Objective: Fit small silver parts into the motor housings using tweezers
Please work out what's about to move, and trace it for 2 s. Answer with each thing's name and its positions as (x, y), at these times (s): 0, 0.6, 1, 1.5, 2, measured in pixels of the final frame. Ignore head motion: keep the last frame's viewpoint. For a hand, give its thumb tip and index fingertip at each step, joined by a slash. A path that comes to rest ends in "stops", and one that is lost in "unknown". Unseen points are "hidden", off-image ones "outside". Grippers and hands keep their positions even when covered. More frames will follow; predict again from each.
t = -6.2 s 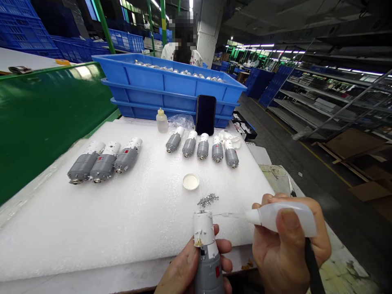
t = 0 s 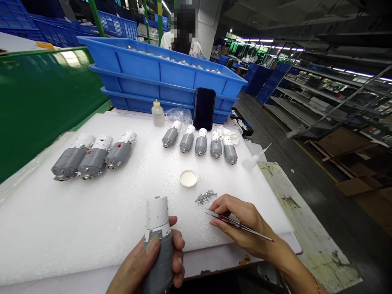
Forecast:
black tweezers: (239, 225) (225, 243) (237, 232) (229, 233) (225, 263)
small silver part: hidden (198, 207) (195, 213) (186, 230) (183, 231)
right hand: (212, 220)/(218, 223) (208, 220)/(199, 224) (209, 221)/(211, 228) (203, 235)/(208, 239) (196, 247)/(197, 254)

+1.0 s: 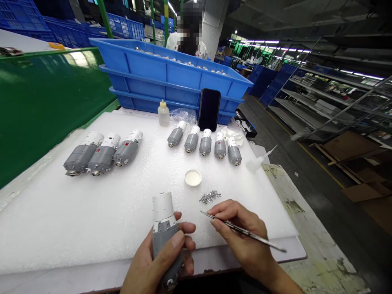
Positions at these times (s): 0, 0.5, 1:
black tweezers: (243, 231) (236, 232) (232, 260)
small silver part: (201, 212) (193, 227) (190, 228)
right hand: (215, 220)/(216, 226) (210, 232)/(214, 236) (203, 243)/(205, 249)

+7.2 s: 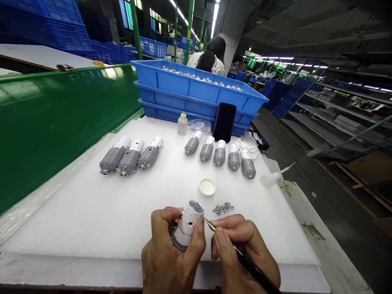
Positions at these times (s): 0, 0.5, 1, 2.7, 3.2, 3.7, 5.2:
grey and white motor housing: (186, 227) (186, 225) (189, 254) hidden (187, 246) (188, 247) (182, 253)
black tweezers: (241, 256) (246, 257) (272, 256) (236, 271) (269, 261) (266, 253) (230, 192)
small silver part: hidden hidden hidden (210, 231) (209, 232) (209, 237) (207, 190)
left hand: (195, 217)/(178, 216) (193, 210)/(177, 213) (193, 213)/(209, 248) unknown
right hand: (220, 227)/(221, 246) (222, 227)/(225, 244) (244, 226)/(249, 241) (225, 260)/(220, 255) (226, 243)/(233, 249) (226, 240)/(234, 253) (213, 189)/(216, 197)

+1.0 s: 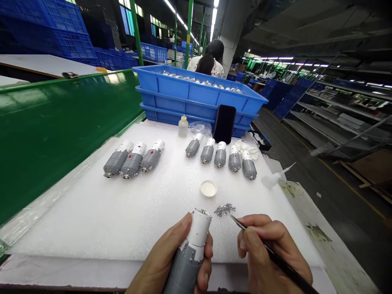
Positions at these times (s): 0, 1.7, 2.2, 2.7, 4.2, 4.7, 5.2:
grey and white motor housing: (191, 254) hidden (189, 247) (190, 248) (185, 253) (185, 249) (186, 245)
black tweezers: (273, 256) (237, 271) (269, 260) (266, 252) (231, 193) (242, 194) (254, 268)
small silver part: hidden (211, 231) (211, 233) (211, 237) (208, 192) (207, 191) (200, 224)
right hand: (245, 227)/(249, 241) (227, 260)/(222, 255) (227, 243)/(234, 249) (227, 240)/(234, 252) (214, 191)/(218, 198) (215, 189)/(223, 199) (217, 231)/(218, 253)

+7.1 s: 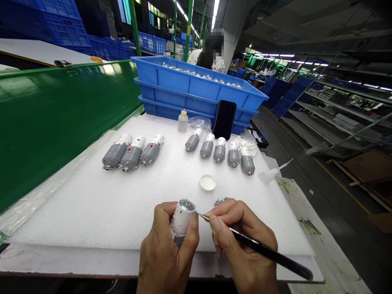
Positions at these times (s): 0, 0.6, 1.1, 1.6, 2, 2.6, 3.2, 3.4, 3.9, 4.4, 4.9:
grey and white motor housing: (182, 223) (183, 221) (182, 221) (180, 219) (181, 246) (190, 250) (190, 253) (192, 254) (197, 260) (199, 259) (191, 247)
black tweezers: (255, 246) (255, 245) (253, 246) (258, 242) (271, 248) (262, 243) (263, 248) (265, 241) (261, 220) (267, 222) (265, 225)
left hand: (190, 210)/(181, 216) (191, 209)/(181, 213) (191, 207)/(182, 217) (190, 205)/(182, 216) (182, 204)/(210, 230) (192, 211)/(195, 284) (192, 209)/(197, 281) (195, 211)/(205, 278) (199, 214)/(229, 257) (199, 213)/(230, 259) (207, 226)/(217, 232)
right hand: (216, 216)/(217, 234) (216, 216)/(218, 233) (214, 217)/(215, 232) (219, 213)/(220, 227) (227, 219)/(232, 234) (214, 225)/(221, 233) (213, 229)/(215, 237) (214, 228)/(220, 242) (220, 229)/(231, 239) (226, 235)/(237, 235) (234, 212)/(239, 217)

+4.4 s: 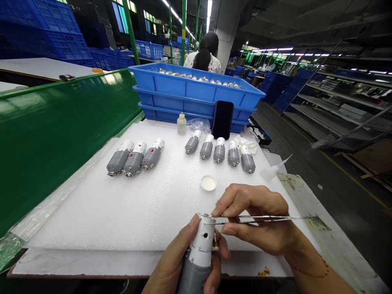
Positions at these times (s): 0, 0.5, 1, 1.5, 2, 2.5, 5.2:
grey and white motor housing: (199, 256) (190, 245) (191, 242) (192, 240) (194, 241) (190, 240) (200, 239)
black tweezers: (260, 219) (264, 222) (255, 221) (271, 237) (247, 262) (267, 257) (263, 248)
small silver part: hidden hidden (222, 207) (224, 211) (210, 226) (207, 226) (207, 210)
left hand: (198, 213)/(229, 256) (204, 225)/(216, 230) unknown
right hand: (222, 232)/(232, 232) (233, 211)/(238, 215) (231, 210)/(233, 216) (234, 218)/(238, 223) (225, 249)/(222, 254) (224, 235)/(229, 247) (223, 220)/(226, 233)

